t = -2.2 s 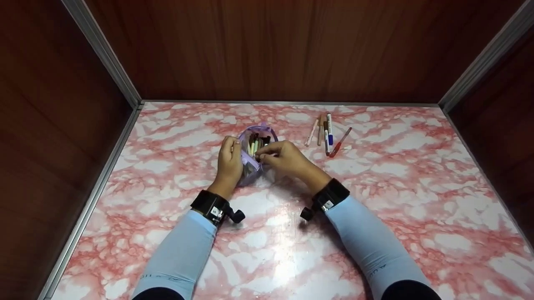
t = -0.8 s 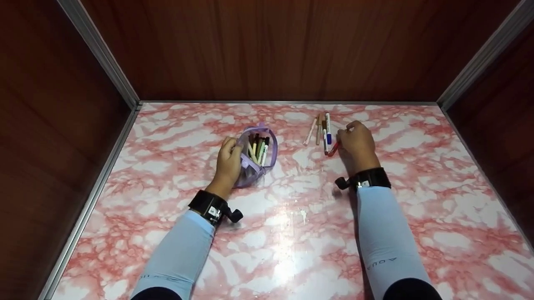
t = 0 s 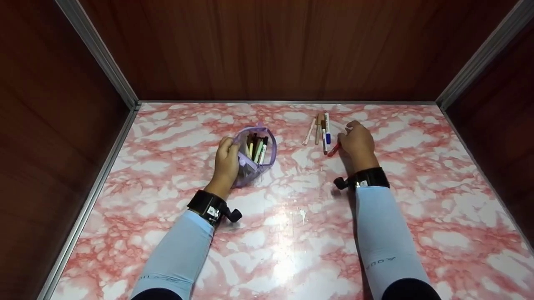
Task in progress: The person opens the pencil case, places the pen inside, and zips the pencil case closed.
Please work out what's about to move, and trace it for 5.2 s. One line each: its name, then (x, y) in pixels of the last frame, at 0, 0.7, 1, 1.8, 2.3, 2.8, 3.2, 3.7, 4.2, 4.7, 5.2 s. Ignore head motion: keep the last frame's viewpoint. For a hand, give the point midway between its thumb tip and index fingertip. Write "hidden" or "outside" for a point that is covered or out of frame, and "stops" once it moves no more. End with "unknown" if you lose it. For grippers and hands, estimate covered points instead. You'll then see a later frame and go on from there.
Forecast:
red pen: (336, 147) (337, 141) (328, 128) (266, 145) (256, 152) hidden hidden hidden hidden hidden hidden
right hand: (348, 128) (350, 121) (341, 112) (281, 134) (281, 136) (326, 123) (329, 125) (332, 129) (336, 126) (335, 130) (338, 130)

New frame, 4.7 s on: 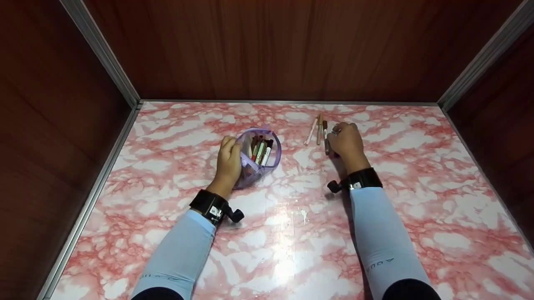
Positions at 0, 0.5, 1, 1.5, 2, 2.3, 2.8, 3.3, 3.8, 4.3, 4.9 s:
white marker with blue cap: (335, 133) (336, 135) (338, 137) (339, 138) (324, 131) (302, 128) (272, 145) (260, 151) stops
right hand: (337, 131) (340, 131) (341, 123) (343, 120) (335, 113) (317, 114) (291, 129) (270, 142) (277, 145) (278, 144) (322, 124)

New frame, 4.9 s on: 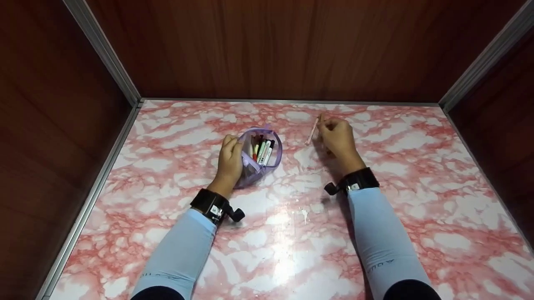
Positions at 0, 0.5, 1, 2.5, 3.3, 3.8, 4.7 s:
white marker with brown cap: (327, 138) (327, 138) (327, 138) (336, 137) (325, 136) (300, 127) (269, 144)
right hand: (323, 124) (336, 126) (336, 128) (337, 128) (337, 117) (316, 115) (283, 132)

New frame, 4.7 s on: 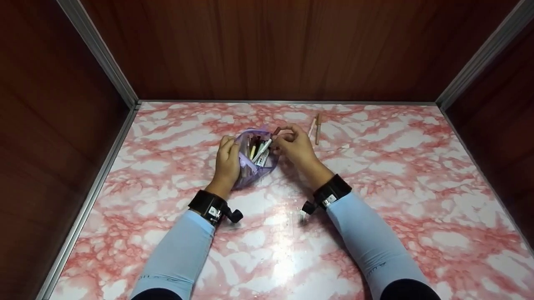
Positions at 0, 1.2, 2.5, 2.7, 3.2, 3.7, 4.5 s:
white marker with brown cap: (266, 145) (261, 154) stops
tan pen: (318, 130) (318, 130) (318, 129) (322, 128) (327, 135) (325, 141) (327, 141)
right hand: (281, 132) (269, 146) (321, 131) (323, 133) (328, 131) stops

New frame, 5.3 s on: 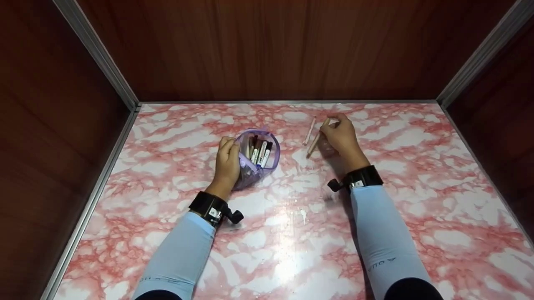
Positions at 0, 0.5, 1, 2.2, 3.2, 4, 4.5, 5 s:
tan pen: (317, 138) (293, 132) (266, 149) (260, 152) stops
pale pink pen: (310, 131) (310, 131) (310, 131) (311, 131) (320, 134) (324, 143) (298, 139) (271, 147)
right hand: (329, 119) (308, 117) (276, 138) (307, 127) (325, 132) (324, 127) (309, 120) (287, 130)

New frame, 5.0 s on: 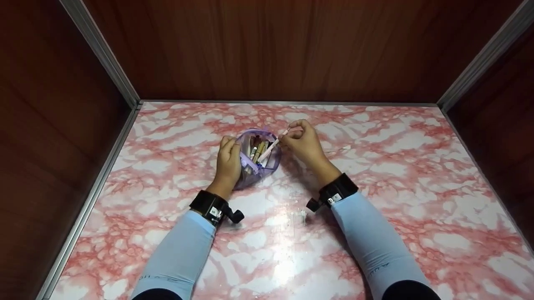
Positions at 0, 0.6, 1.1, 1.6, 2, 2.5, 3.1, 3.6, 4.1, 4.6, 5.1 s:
purple mesh pencil case: (256, 158) (255, 158) (255, 157) (258, 154) (264, 143) (266, 140) (266, 140) (266, 139) (269, 140) (272, 142) (277, 142)
pale pink pen: (272, 147) (266, 157) hidden hidden hidden hidden hidden hidden hidden hidden hidden
left hand: (245, 144) (244, 143) (245, 143) (249, 139) (259, 146) (264, 151) (263, 151) (263, 151) (257, 149) (248, 146) (250, 147)
right hand: (288, 131) (272, 146) (264, 168) (266, 162) (272, 148) (270, 147) (272, 143) (270, 146) (283, 135) (304, 123) (321, 119)

